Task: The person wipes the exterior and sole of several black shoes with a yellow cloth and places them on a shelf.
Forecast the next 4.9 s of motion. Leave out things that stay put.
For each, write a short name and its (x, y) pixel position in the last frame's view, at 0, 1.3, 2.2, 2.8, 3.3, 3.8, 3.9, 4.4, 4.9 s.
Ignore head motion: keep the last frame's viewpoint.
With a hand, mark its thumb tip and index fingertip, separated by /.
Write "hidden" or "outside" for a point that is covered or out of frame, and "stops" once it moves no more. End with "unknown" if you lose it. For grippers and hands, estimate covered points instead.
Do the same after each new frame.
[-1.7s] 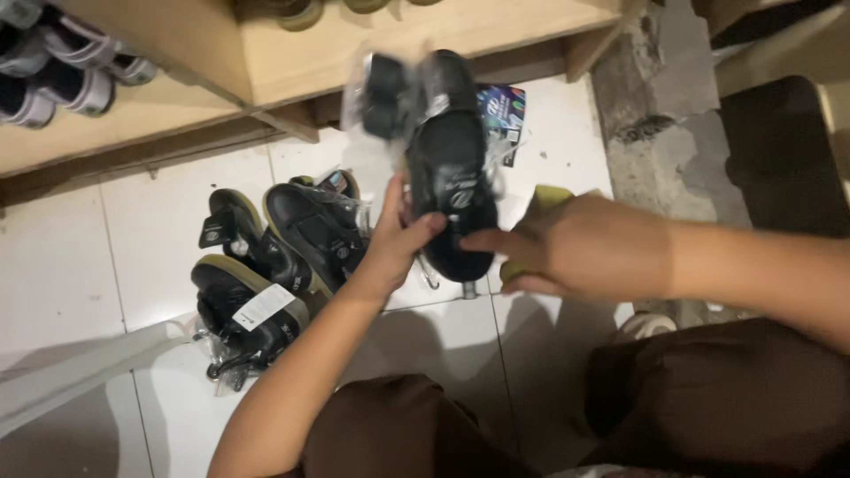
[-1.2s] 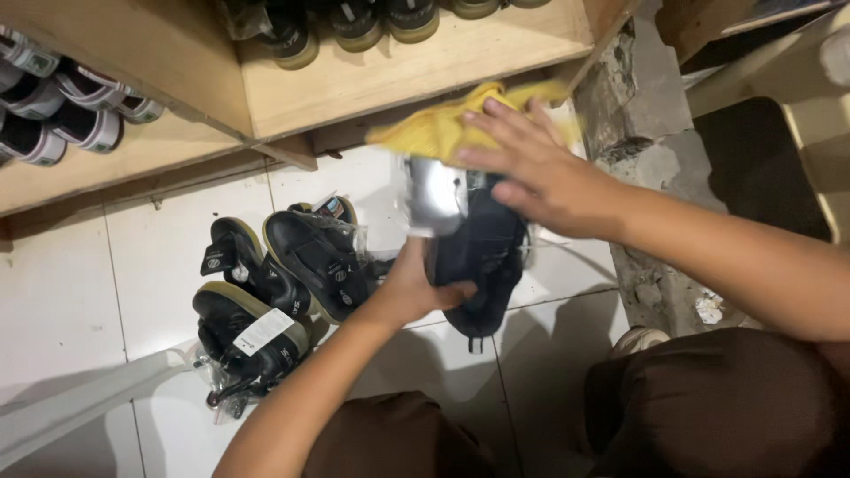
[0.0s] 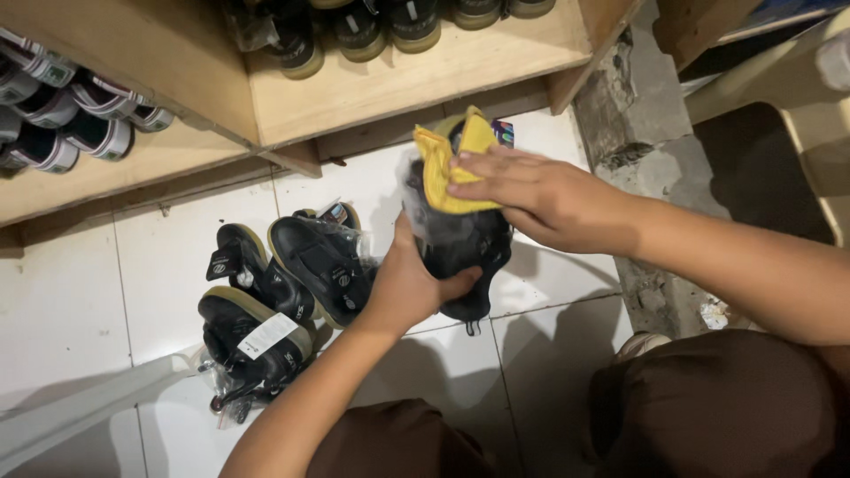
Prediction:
yellow cloth: (452, 166) (433, 207) (431, 143) (484, 99) (581, 86) (502, 64) (511, 69) (519, 100) (455, 269)
black shoe with gum sole: (465, 239) (390, 226) (412, 209) (436, 163) (485, 142) (460, 179) (458, 174) (417, 163) (426, 158)
left hand: (481, 278)/(427, 215) (378, 224)/(421, 234) (379, 215)/(428, 222) (395, 221)/(464, 226) (347, 226)/(434, 213) (464, 259)/(462, 221) (466, 255)/(458, 210) (449, 223)/(434, 205) (428, 231)/(429, 219)
right hand: (503, 211)/(456, 199) (492, 221)/(435, 207) (504, 215)/(455, 155) (475, 188)/(484, 101) (564, 118)/(528, 84) (516, 126)/(511, 123) (500, 134)/(482, 144) (494, 193)/(501, 194) (480, 318)/(456, 303)

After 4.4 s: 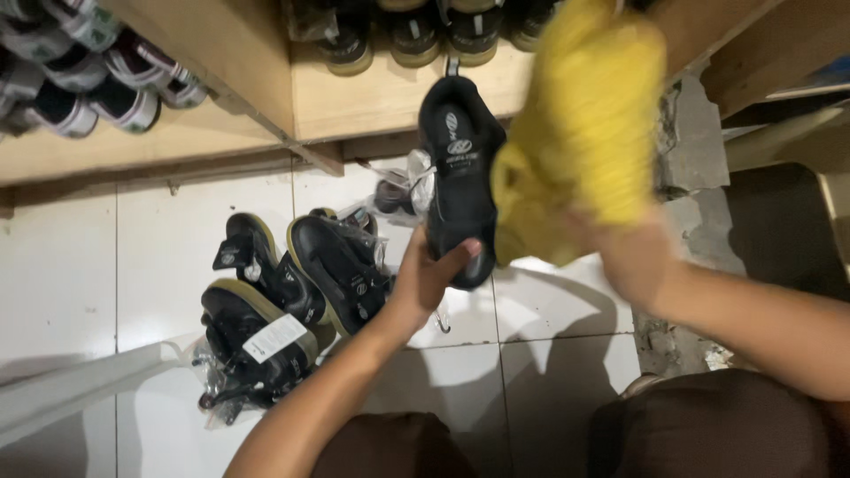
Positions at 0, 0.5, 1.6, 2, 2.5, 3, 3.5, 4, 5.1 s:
yellow cloth: (584, 133) (488, 293) (557, 240) (630, 227) outside outside outside outside outside
black shoe with gum sole: (460, 179) (465, 174) (453, 218) (498, 170) outside outside outside outside outside
left hand: (487, 245)/(468, 223) (459, 249)/(457, 236) (355, 222)/(363, 204) (272, 162)/(243, 133) outside outside outside outside outside
right hand: (546, 223)/(548, 224) (511, 347)/(485, 328) (561, 263)/(556, 231) (643, 249)/(636, 207) (801, 34)/outside outside outside outside outside

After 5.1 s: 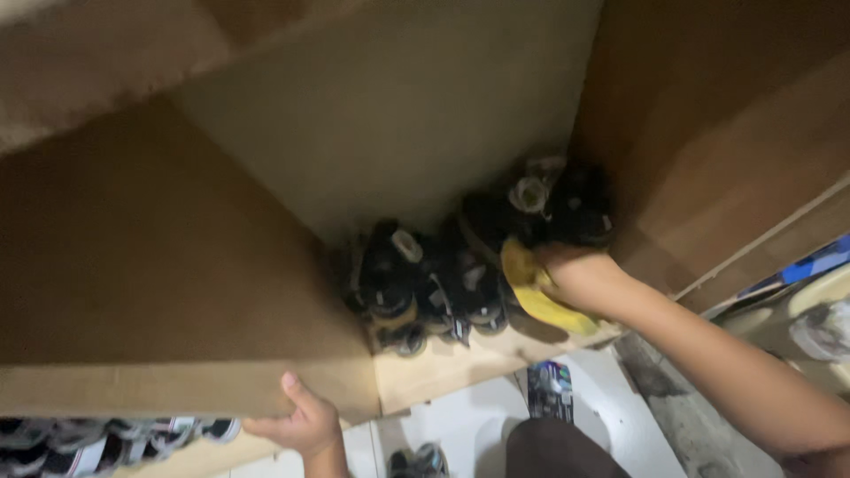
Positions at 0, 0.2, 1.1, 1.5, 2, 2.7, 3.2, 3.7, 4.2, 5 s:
yellow cloth: (538, 289) (558, 293) (509, 316) outside outside (463, 417) (430, 462) (450, 408) outside (432, 457)
black shoe with gum sole: (502, 239) (505, 236) (517, 221) stops
black shoe with gum sole: outside outside outside outside outside outside (419, 470) (406, 458) (437, 447) outside
left hand: (287, 388)/(252, 409) (284, 390)/(249, 411) (305, 366)/(264, 395) (342, 440)/(315, 420) outside outside outside outside outside outside
right hand: (542, 280)/(534, 271) (578, 294)/(540, 264) (510, 337)/(511, 296) outside outside/(440, 456) (467, 425)/(470, 411) outside (474, 446)/(458, 408) outside outside/(426, 451)

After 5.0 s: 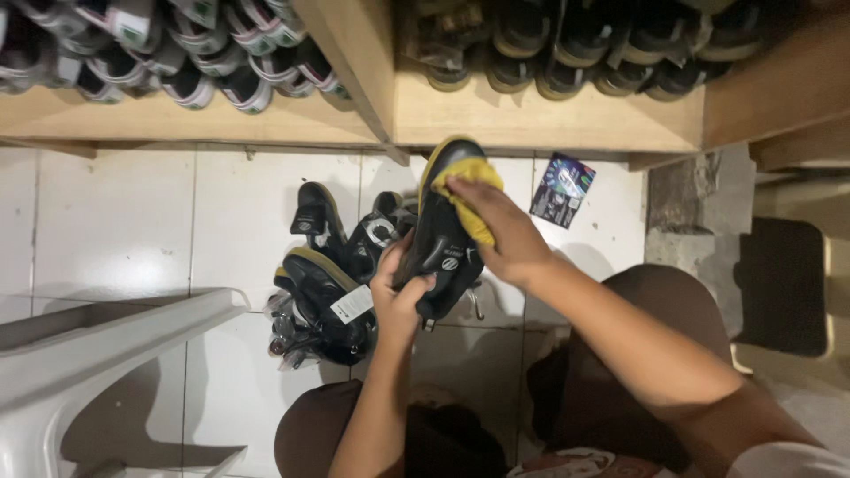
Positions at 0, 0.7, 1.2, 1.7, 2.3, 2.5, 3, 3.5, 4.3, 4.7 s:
yellow cloth: (470, 193) (473, 221) (481, 192) (540, 159) (649, 221) (730, 104) (684, 70) (698, 19) (505, 249) (486, 240)
black shoe with gum sole: (445, 228) (381, 213) (420, 216) (438, 221) (573, 134) (679, 7) outside outside hidden hidden
left hand: (438, 280)/(416, 238) (378, 247)/(394, 238) (412, 258)/(425, 259) (420, 284)/(414, 262) (421, 161)/(353, 117) outside (353, 10)/(292, 27) outside/(289, 16) (382, 160)/(348, 134) (400, 283)/(383, 273)
right hand: (481, 226)/(466, 184) (469, 241)/(457, 215) (508, 188)/(494, 173) (544, 168)/(558, 130) (591, 267)/(603, 223) (661, 142)/(680, 83) (653, 28)/outside outside (486, 247)/(482, 226) (472, 252)/(466, 219)

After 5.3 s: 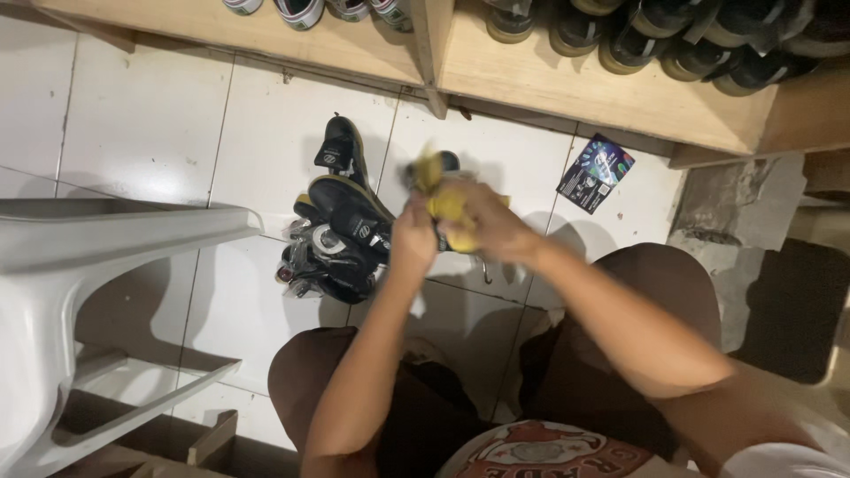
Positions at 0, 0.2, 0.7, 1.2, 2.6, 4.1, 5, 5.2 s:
yellow cloth: (445, 206) (470, 191) (439, 218) (488, 138) (532, 181) (551, 110) (533, 130) (548, 114)
black shoe with gum sole: (436, 199) (435, 195) (444, 169) (457, 206) (489, 162) (438, 161) (496, 185) (507, 158)
left hand: (421, 206)/(434, 215) (434, 218)/(433, 206) (410, 222)/(424, 240) (422, 229)/(423, 256) (396, 199)/(429, 202) (359, 189)/(394, 193) (491, 256)/(477, 247) (495, 248)/(473, 245)
right hand: (450, 220)/(451, 178) (468, 195)/(471, 182) (466, 237)/(446, 234) (500, 211)/(471, 164) (531, 150)/(520, 137) (582, 118)/(588, 85) (525, 137)/(527, 123) (567, 110)/(559, 114)

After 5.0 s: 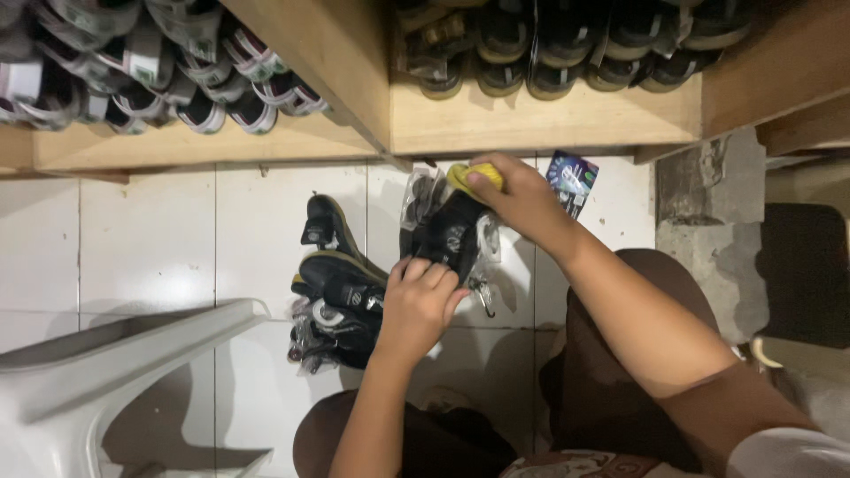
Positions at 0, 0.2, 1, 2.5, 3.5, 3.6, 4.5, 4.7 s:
yellow cloth: (474, 177) (483, 159) (533, 168) (521, 169) (518, 197) (512, 195) (501, 228) (500, 236)
black shoe with gum sole: (449, 236) (450, 212) hidden outside outside outside hidden hidden
black shoe with gum sole: (447, 261) (447, 261) (447, 261) (447, 261) (447, 261) (447, 261) (413, 246) (413, 252)
right hand: (467, 185)/(468, 171) (496, 154)/(494, 156) (573, 119)/(554, 125) (528, 130)/(517, 123) (512, 154)/(500, 158) (511, 155)/(494, 155) (493, 193)/(488, 187) (489, 202)/(487, 203)

